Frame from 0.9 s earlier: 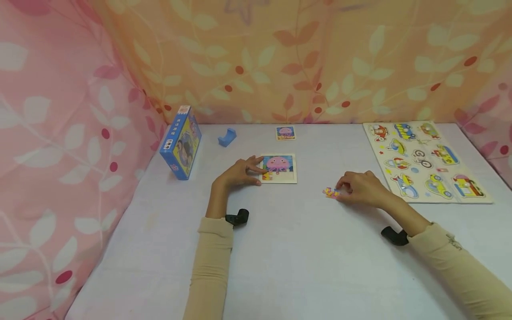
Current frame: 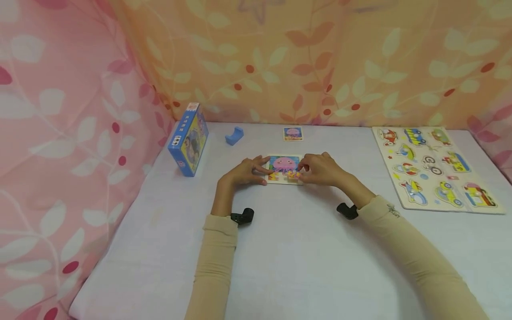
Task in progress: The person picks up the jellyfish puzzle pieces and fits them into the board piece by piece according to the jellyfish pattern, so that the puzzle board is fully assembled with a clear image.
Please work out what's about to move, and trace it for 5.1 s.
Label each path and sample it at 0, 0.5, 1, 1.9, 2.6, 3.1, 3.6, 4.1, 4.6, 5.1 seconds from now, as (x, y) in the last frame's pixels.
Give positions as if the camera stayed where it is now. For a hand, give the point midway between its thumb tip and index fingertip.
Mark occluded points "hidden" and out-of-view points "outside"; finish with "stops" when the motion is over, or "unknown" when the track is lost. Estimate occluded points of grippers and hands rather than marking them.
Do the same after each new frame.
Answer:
pink and yellow jigsaw piece: (293, 176) (282, 176) (282, 177) (287, 179) stops
blue and yellow jigsaw piece: (363, 203) (363, 203) (363, 203) (363, 203) (362, 205) (359, 205) (345, 191) (301, 178) stops
left hand: (269, 179) (269, 179) (269, 179) (277, 181) stops
right hand: (300, 176) (288, 177) (282, 179) (344, 185) (367, 211) (363, 212) (350, 197) (306, 180) (298, 179) (295, 179)

